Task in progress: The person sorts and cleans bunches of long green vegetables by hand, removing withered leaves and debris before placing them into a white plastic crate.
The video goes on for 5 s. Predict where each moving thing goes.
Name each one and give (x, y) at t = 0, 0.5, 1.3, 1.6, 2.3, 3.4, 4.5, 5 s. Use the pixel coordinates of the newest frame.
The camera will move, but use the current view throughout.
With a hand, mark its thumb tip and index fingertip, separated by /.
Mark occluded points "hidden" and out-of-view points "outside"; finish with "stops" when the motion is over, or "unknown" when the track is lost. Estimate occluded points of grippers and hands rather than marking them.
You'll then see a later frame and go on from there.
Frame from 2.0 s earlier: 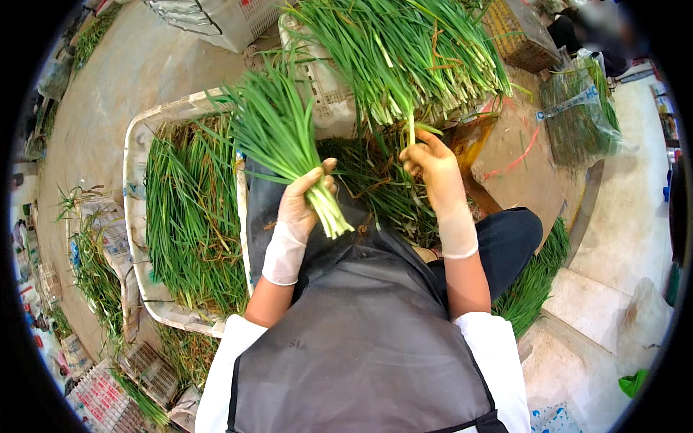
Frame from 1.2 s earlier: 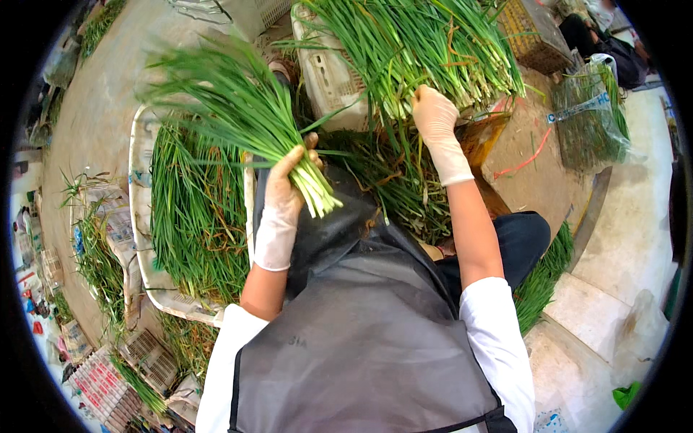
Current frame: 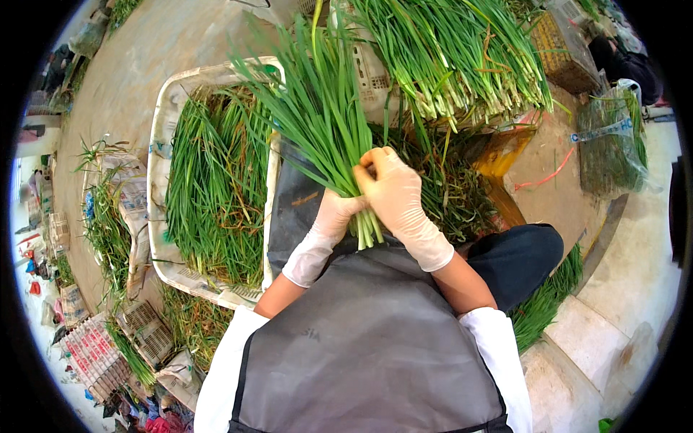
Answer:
large bunch of green chives: (330, 135) (345, 142) (287, 144) (309, 142) (313, 137) (369, 83) (394, 140) (362, 151)
left hand: (375, 196)/(366, 165) (376, 182)/(380, 168) (312, 230)/(320, 189) (314, 184)/(337, 151) (356, 178)/(361, 159) (439, 177)/(437, 138) (390, 243)/(404, 219) (381, 247)/(393, 218)
right hand: (359, 170)/(370, 163) (424, 183)/(418, 183) (370, 137)/(375, 125) (352, 205)/(337, 180) (390, 186)/(401, 145) (407, 222)/(448, 164) (408, 185)/(401, 170) (457, 187)/(443, 174)

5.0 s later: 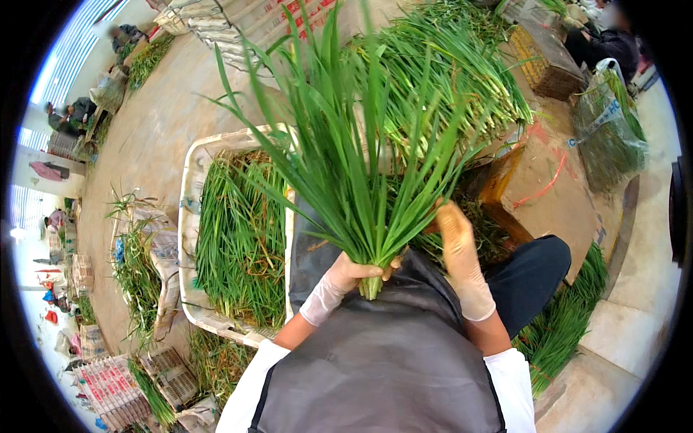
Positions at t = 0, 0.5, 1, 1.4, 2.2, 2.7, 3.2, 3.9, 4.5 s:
large bunch of green chives: (357, 195) (333, 185) (327, 189) (356, 194) (361, 196) (398, 185) (405, 174) (370, 180) (372, 151)
left hand: (381, 272)/(392, 249) (351, 282)/(362, 262) (343, 287)/(354, 255) (369, 260)/(369, 242) (364, 249)/(375, 226) (384, 198)/(422, 194) (418, 194)/(428, 194) (403, 215)/(406, 200) (422, 259)/(431, 204)
right hand: (438, 210)/(428, 203) (488, 173)/(489, 160) (417, 190)/(413, 172) (424, 185)/(419, 177) (533, 15)/(525, 11) (524, 248)/(521, 243) (572, 337)/(572, 344) (423, 213)/(427, 202) (418, 225)/(441, 176)

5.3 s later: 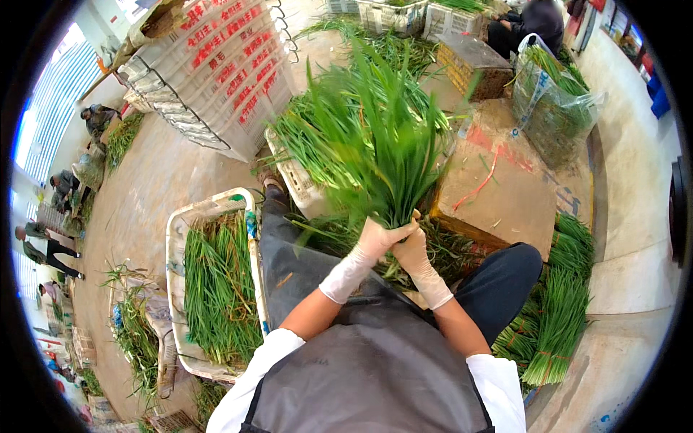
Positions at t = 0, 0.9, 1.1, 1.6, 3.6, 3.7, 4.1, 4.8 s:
large bunch of green chives: (392, 168) (332, 183) (330, 183) (323, 190) (305, 202) (306, 202) (322, 222) (277, 221)
left hand: (415, 227)/(413, 205) (373, 230)/(378, 221) (358, 226)/(372, 206) (347, 212)/(352, 218) (308, 191)/(312, 185) (308, 193)/(313, 187) (307, 196)/(315, 195) (254, 200)/(258, 200)
right hand: (386, 234)/(394, 211) (337, 171)/(340, 165) (346, 162)/(348, 160) (348, 177)/(360, 164) (367, 206)/(365, 205) (367, 205)/(365, 205) (390, 203)/(390, 195) (402, 207)/(404, 198)

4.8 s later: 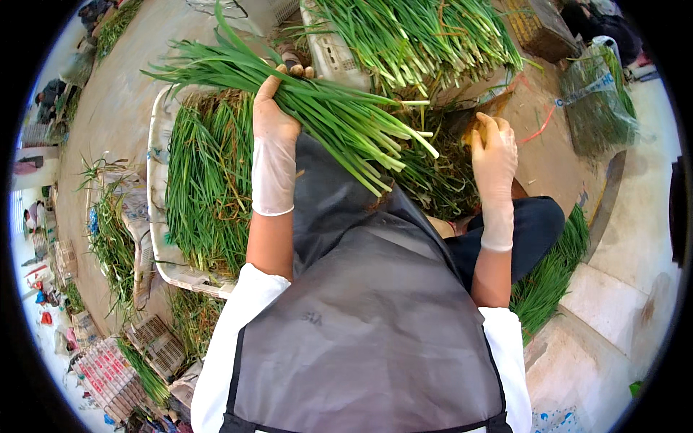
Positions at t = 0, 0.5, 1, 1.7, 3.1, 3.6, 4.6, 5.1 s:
large bunch of green chives: (303, 103) (306, 100) (250, 112) (246, 104) (289, 69) (440, 74) (501, 67) (569, 118)
left hand: (277, 73)/(283, 72) (295, 83)/(300, 83) (212, 92)/(217, 91) (205, 81)/(210, 80) (302, 55)/(307, 51) (340, 82)/(318, 57) (530, 137)/(528, 123) (563, 141)/(559, 122)
right hand: (470, 128)/(474, 119) (399, 115)/(398, 116) (420, 137)/(422, 120) (438, 132)/(439, 123) (443, 148)/(460, 108) (434, 133)/(417, 116) (494, 135)/(523, 123) (536, 139)/(548, 140)

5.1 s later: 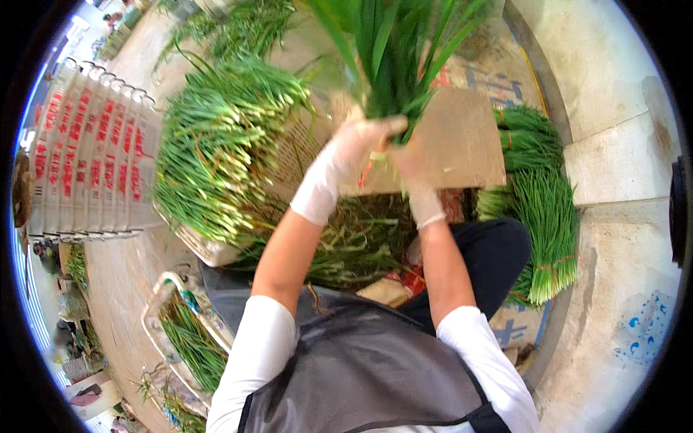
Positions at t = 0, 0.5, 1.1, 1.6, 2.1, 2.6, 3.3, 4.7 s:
large bunch of green chives: (390, 76) (528, 68) (399, 106) (363, 142) stops
red plastic tie string: (366, 173) (389, 122) (435, 110) (407, 131) stops
small bunch of green chives: hidden hidden hidden hidden hidden (221, 263) (186, 313) (206, 312)
left hand: (392, 123)/(381, 95) (376, 152)/(370, 149) (402, 151)/(397, 153) (306, 236)/(305, 227) (232, 286)/(243, 278) (237, 272)/(241, 267) (185, 312)/(185, 305) (212, 314)/(215, 308)
right hand: (380, 136)/(398, 117) (511, 69)/(508, 72) (417, 148)/(436, 143) (267, 205)/(268, 191) (242, 235)/(248, 228) (247, 278)/(252, 276) (273, 239)/(279, 216) (227, 302)/(234, 307)

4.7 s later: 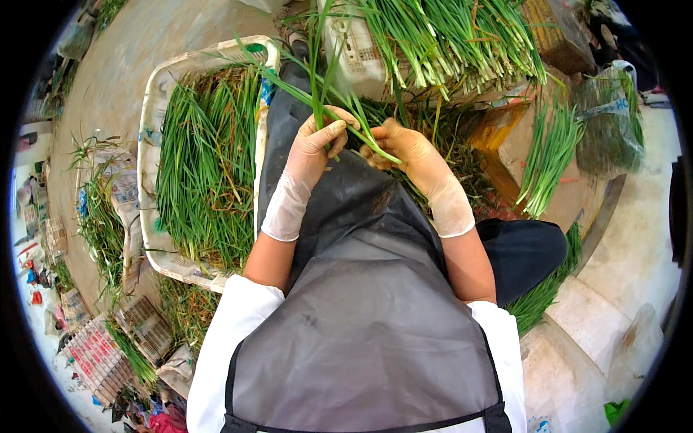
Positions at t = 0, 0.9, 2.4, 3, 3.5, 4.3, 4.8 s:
small bunch of green chives: (330, 111) (292, 107) (226, 93) (306, 96) (354, 97) (353, 111) (245, 94)
left hand: (342, 121)/(349, 119) (293, 98)/(311, 91) (228, 85)/(243, 80) (314, 92)/(326, 95) (378, 110)/(381, 109) (368, 129)/(365, 132) (252, 90)/(262, 91)
right hand: (380, 129)/(370, 139) (405, 79)/(413, 82) (493, 106)/(483, 109) (417, 92)/(417, 98) (397, 125)/(391, 127) (378, 133)/(380, 143) (431, 160)/(440, 164)

